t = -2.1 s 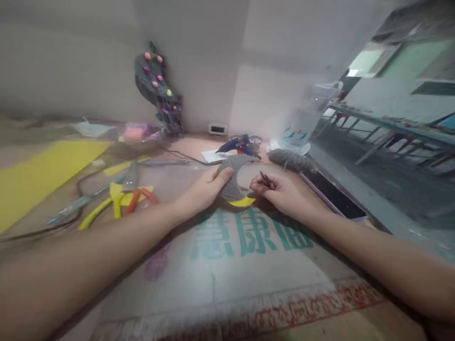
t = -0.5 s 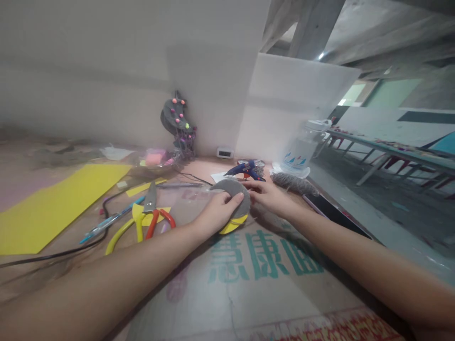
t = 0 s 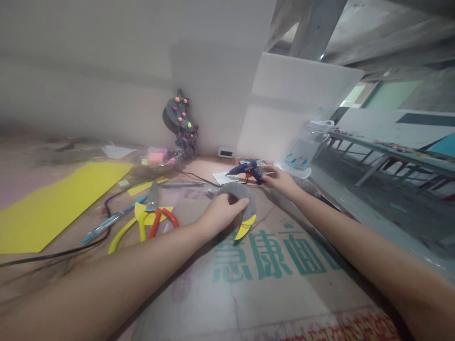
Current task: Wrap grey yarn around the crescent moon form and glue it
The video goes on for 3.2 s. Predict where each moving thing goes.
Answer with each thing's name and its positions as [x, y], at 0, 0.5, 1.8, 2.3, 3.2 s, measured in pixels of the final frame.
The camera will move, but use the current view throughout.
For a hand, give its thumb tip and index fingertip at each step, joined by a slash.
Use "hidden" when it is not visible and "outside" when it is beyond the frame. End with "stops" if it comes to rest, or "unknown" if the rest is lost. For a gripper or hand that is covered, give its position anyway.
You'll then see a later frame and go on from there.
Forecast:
yellow crescent wrapped in grey yarn: [245, 198] [243, 195] [231, 180] stops
blue hot glue gun: [247, 170] hidden [274, 208] [270, 209] [270, 210]
left hand: [249, 199]/[248, 199] [247, 196]/[245, 201] [233, 178]/[230, 190] [234, 180]/[234, 191] [234, 181]/[233, 193]

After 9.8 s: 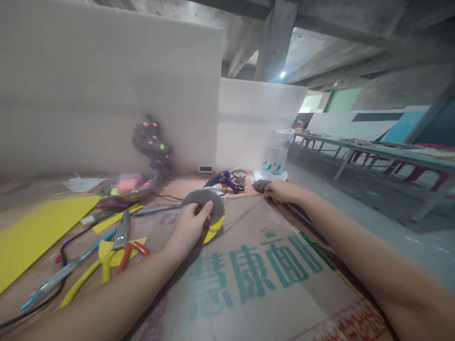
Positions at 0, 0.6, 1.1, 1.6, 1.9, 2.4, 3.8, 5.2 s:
yellow crescent wrapped in grey yarn: [212, 202] [211, 200] [209, 199] [208, 198] [209, 197] [209, 197] [217, 204] [220, 207]
grey yarn strand: [242, 210] [250, 191] [262, 190] [234, 244] [234, 244] [224, 223] [230, 218] [235, 217]
left hand: [214, 201]/[208, 216] [213, 200]/[208, 216] [211, 198]/[207, 214] [210, 197]/[206, 212] [208, 199]/[208, 211] [208, 198]/[210, 210] [218, 208]/[216, 221] [221, 208]/[219, 220]
right hand: [265, 194]/[270, 197] [284, 153]/[278, 162] [338, 128]/[309, 138] unknown

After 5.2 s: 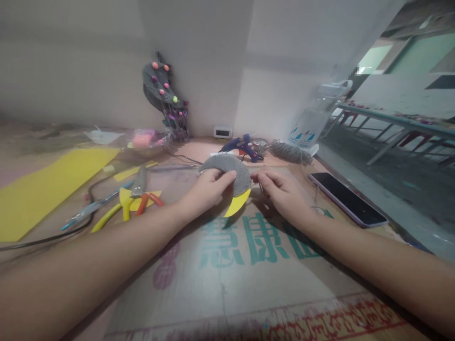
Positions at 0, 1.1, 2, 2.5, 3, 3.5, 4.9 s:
yellow crescent wrapped in grey yarn: [237, 170] [245, 166] [249, 165] [248, 166] [246, 166] [245, 166] [239, 163]
left hand: [239, 172]/[235, 185] [244, 194]/[251, 182] [246, 192]/[248, 183] [244, 193]/[247, 184] [247, 194]/[247, 184] [243, 196]/[245, 185] [242, 189]/[241, 179]
right hand: [257, 175]/[249, 180] [254, 177]/[258, 190] [258, 175]/[261, 188] [257, 176]/[259, 189] [254, 179]/[258, 191] [252, 182]/[255, 192] [253, 183]/[254, 196]

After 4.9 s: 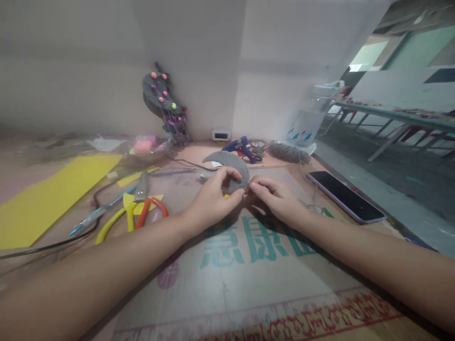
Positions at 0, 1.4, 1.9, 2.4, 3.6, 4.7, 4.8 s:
left hand: [241, 190]/[239, 180] [243, 196]/[242, 186] [236, 177]/[236, 183] [241, 174]/[235, 187] [242, 179]/[232, 193] [240, 174]/[236, 187] [241, 175]/[236, 188]
right hand: [250, 184]/[252, 196] [249, 186]/[251, 193] [252, 180]/[253, 185] [250, 183]/[246, 187] [250, 192]/[247, 194] [255, 180]/[248, 186] [252, 182]/[249, 189]

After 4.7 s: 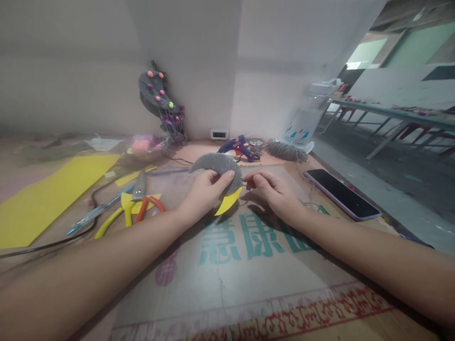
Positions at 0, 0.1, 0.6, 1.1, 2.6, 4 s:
yellow crescent wrapped in grey yarn: [229, 169] [230, 169] [231, 169] [228, 167] [233, 170] [240, 178]
left hand: [237, 172]/[233, 185] [238, 174]/[233, 187] [237, 172]/[229, 193] [235, 169]/[226, 190] [240, 178]/[233, 194] [247, 184]/[238, 201]
right hand: [251, 178]/[245, 185] [249, 180]/[246, 188] [249, 181]/[247, 191] [248, 179]/[242, 174] [247, 176]/[242, 178] [225, 164]/[225, 158]

